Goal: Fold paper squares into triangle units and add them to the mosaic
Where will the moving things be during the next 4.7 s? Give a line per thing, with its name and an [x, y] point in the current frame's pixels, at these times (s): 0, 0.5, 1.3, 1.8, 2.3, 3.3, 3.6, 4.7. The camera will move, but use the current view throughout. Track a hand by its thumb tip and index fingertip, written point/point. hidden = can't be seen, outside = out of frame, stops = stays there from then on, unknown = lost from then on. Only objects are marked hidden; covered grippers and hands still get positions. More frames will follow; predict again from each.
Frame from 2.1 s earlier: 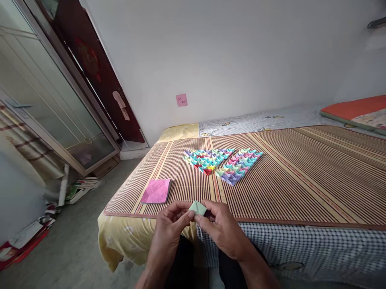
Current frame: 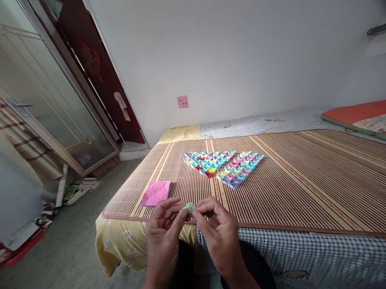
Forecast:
light green folded paper unit: [190, 208] [189, 210] [195, 208] [191, 210] [190, 207] [193, 217] [195, 212] [196, 213]
left hand: [188, 209]/[179, 201] [188, 211]/[190, 215] [193, 210]/[196, 216] [192, 211]/[193, 219] [189, 209]/[189, 211] [191, 215]/[191, 218] [191, 209]/[191, 207] [188, 209]/[189, 203]
right hand: [195, 210]/[196, 217] [193, 211]/[194, 214] [198, 206]/[199, 220] [196, 210]/[195, 223] [199, 208]/[195, 219] [201, 214]/[194, 218] [203, 210]/[195, 215] [206, 213]/[199, 216]

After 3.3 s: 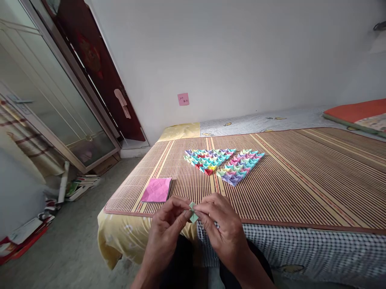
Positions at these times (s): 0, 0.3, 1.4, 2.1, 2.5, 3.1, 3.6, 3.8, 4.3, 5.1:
light green folded paper unit: [193, 212] [194, 207] [195, 208] [196, 205] [196, 203] [197, 202] [196, 174] [198, 168] [191, 165] [188, 167]
left hand: [191, 210]/[191, 213] [190, 205]/[191, 203] [188, 205]/[189, 198] [188, 204]/[189, 198] [194, 205]/[193, 200] [199, 188]/[206, 189] [196, 165]/[199, 163] [198, 160]/[201, 159] [189, 158]/[194, 155] [184, 160]/[188, 158]
right hand: [200, 209]/[194, 213] [202, 205]/[195, 210] [205, 208]/[199, 211] [212, 206]/[204, 205] [204, 204]/[198, 205] [203, 197]/[196, 197] [202, 170]/[195, 173] [205, 166]/[197, 167] [198, 163]/[194, 166] [195, 164]/[191, 167]

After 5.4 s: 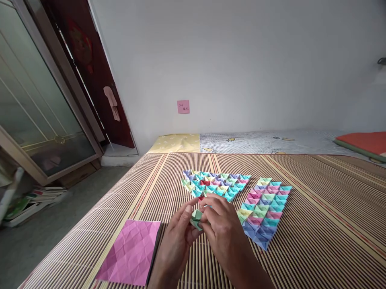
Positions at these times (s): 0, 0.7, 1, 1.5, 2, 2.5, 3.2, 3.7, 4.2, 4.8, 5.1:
light green folded paper unit: [196, 219] [204, 226] [205, 225] [203, 221] [206, 220] [202, 221] [202, 223] [209, 222] [205, 221] [204, 221] [207, 224]
left hand: [192, 204]/[198, 199] [202, 209]/[207, 202] [204, 213]/[209, 203] [207, 216]/[207, 203] [209, 212]/[211, 207] [204, 213]/[208, 211] [202, 214]/[209, 213] [206, 217]/[209, 205] [206, 215]/[209, 203] [204, 213]/[208, 203] [210, 214]/[213, 206]
right hand: [208, 214]/[202, 224] [212, 220]/[207, 227] [214, 218]/[210, 228] [213, 213]/[209, 226] [217, 214]/[210, 224] [213, 214]/[208, 222] [208, 219]/[206, 223] [212, 218]/[207, 221] [213, 213]/[211, 227] [214, 214]/[212, 229] [214, 216]/[210, 226]

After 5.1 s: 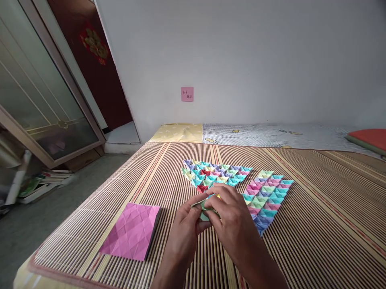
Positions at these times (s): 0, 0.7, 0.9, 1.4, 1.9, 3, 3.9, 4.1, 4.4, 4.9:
light green folded paper unit: [203, 210] [202, 210] [197, 207] [197, 208] [206, 213] [200, 280] outside outside outside outside
left hand: [207, 201]/[211, 194] [199, 197]/[206, 197] [196, 197]/[202, 189] [197, 199]/[203, 192] [198, 200]/[206, 199] [190, 253]/[201, 262] [186, 269]/[198, 270] [181, 263]/[192, 250] [186, 273]/[199, 269] outside/[200, 257]
right hand: [211, 203]/[207, 212] [209, 207]/[202, 208] [213, 200]/[206, 205] [204, 202]/[199, 206] [205, 205]/[201, 213] [225, 281]/[216, 282] [209, 285]/outside outside outside outside

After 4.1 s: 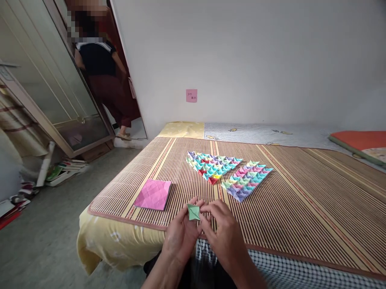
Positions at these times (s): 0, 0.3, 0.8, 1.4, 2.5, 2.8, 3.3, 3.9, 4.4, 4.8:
light green folded paper unit: [194, 213] [196, 218] [194, 222] [196, 233] [202, 235] [198, 239] [201, 242] [203, 235] [198, 230] [198, 229]
left hand: [189, 204]/[195, 197] [192, 207]/[200, 203] [194, 212]/[200, 201] [197, 222]/[198, 205] [198, 220]/[207, 211] [195, 224]/[203, 217] [196, 225]/[203, 227] [203, 233]/[204, 218] [196, 225]/[197, 214] [198, 225]/[198, 216]
right hand: [203, 213]/[200, 215] [201, 214]/[198, 221] [204, 223]/[197, 219] [207, 226]/[202, 232] [214, 227]/[209, 232] [209, 240]/[201, 238] [209, 244]/[202, 243] [210, 232]/[204, 235] [209, 234]/[199, 228] [211, 234]/[197, 230]

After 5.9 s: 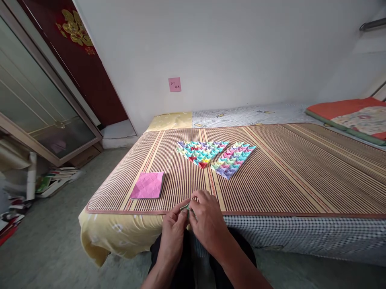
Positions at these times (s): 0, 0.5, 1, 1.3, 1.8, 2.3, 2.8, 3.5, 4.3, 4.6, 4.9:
light green folded paper unit: [186, 210] [186, 213] [184, 209] [186, 210] [184, 186] [170, 153] [174, 150] [177, 148] stops
left hand: [190, 207]/[191, 197] [185, 205]/[191, 200] [181, 201]/[189, 193] [182, 200]/[190, 193] [180, 189]/[179, 189] [169, 153]/[167, 154] unknown
right hand: [192, 209]/[189, 210] [193, 211]/[187, 212] [202, 199]/[196, 201] [195, 205]/[191, 208] [192, 185]/[191, 189] [185, 174]/[187, 176] [188, 187]/[187, 188] [188, 186]/[187, 188] stops

